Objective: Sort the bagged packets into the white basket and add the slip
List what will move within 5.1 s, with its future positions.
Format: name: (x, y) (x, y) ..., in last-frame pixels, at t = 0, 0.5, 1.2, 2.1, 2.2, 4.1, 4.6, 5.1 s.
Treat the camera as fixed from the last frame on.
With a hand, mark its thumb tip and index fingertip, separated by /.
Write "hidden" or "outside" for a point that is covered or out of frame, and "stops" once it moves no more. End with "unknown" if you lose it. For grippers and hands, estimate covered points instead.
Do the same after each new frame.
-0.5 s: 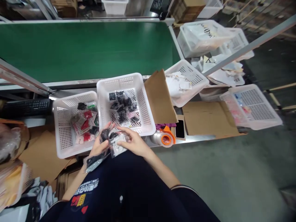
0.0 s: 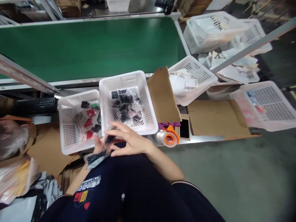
bunch of black packets: (105, 147) (107, 136) hidden hidden hidden hidden hidden hidden
coral pink packet: (91, 113) (91, 113) (91, 115) (112, 118) (120, 113) (125, 87) stops
printed paper slip: (84, 121) (84, 121) (84, 121) (84, 121) (84, 121) (84, 121) (76, 117) (70, 114)
right hand: (112, 150)/(107, 128) (123, 133)/(117, 134) (138, 122)/(140, 108) (116, 120)/(115, 116) (125, 115)/(125, 114) (135, 122)/(138, 110) (135, 124)/(137, 113) (134, 125)/(135, 115)

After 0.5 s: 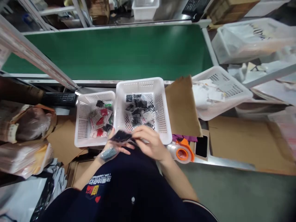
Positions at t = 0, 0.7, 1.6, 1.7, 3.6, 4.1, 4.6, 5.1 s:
coral pink packet: (104, 112) (104, 114) (126, 120) (135, 117) (142, 92) stops
printed paper slip: (97, 118) (97, 118) (97, 118) (97, 118) (97, 118) (91, 114) (87, 111) (83, 108)
right hand: (136, 137)/(130, 137) (151, 128)/(156, 115) (130, 123)/(129, 119) (140, 119)/(139, 119) (148, 128)/(152, 117) (147, 130)/(151, 119) (146, 131)/(148, 121) (146, 133)/(148, 123)

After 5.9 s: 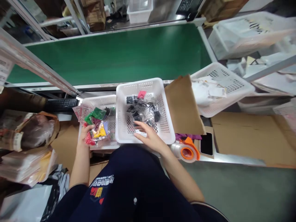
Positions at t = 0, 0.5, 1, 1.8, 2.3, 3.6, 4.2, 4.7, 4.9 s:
bright green packet: (96, 115) (128, 115) (138, 95) stops
yellow packet: (99, 131) (114, 153) (126, 143) (144, 128) (152, 114) stops
maroon packet: hidden (118, 137) (128, 134) (150, 111) hidden hidden hidden hidden hidden
red packets: (89, 137) (104, 147) (109, 146) (115, 145) (116, 144) (143, 99) stops
bright pink packet: hidden hidden hidden hidden hidden hidden (101, 124) (110, 122) (113, 121)
pale pink packet: hidden hidden hidden hidden hidden hidden (112, 123) (130, 123) (147, 110)
left hand: (95, 126)/(95, 123) (115, 141)/(117, 136) unknown
right hand: (134, 133)/(133, 121) (128, 113)/(131, 100) (128, 133)/(129, 140) (146, 120)/(147, 121) (119, 153)/(119, 152) (146, 131)/(148, 121) (120, 136)/(122, 115) (137, 128)/(136, 115) (149, 120)/(156, 105)

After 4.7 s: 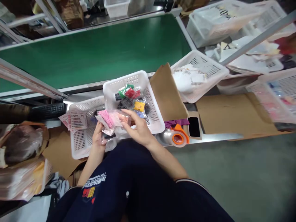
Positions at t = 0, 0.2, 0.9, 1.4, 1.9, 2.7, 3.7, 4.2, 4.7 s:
bright pink packet: (101, 121) (104, 119) (140, 93) stops
pale pink packet: (118, 118) (133, 104) (131, 107) (131, 107) hidden hidden hidden hidden hidden
peach packet with label: hidden (105, 132) (111, 130) (138, 118) (138, 118) (138, 118) hidden hidden hidden
black packet: (96, 111) (96, 111) (96, 111) (93, 111) (86, 109) (134, 104) hidden hidden hidden
dark green packet: (101, 110) (101, 110) (101, 110) (101, 110) (101, 110) (89, 102) hidden hidden (147, 117)
right hand: (124, 122)/(122, 109) (134, 113)/(140, 97) (121, 133)/(131, 100) (140, 112)/(160, 93) (142, 118)/(154, 102) (144, 122)/(154, 107) (155, 123)/(159, 112) unknown

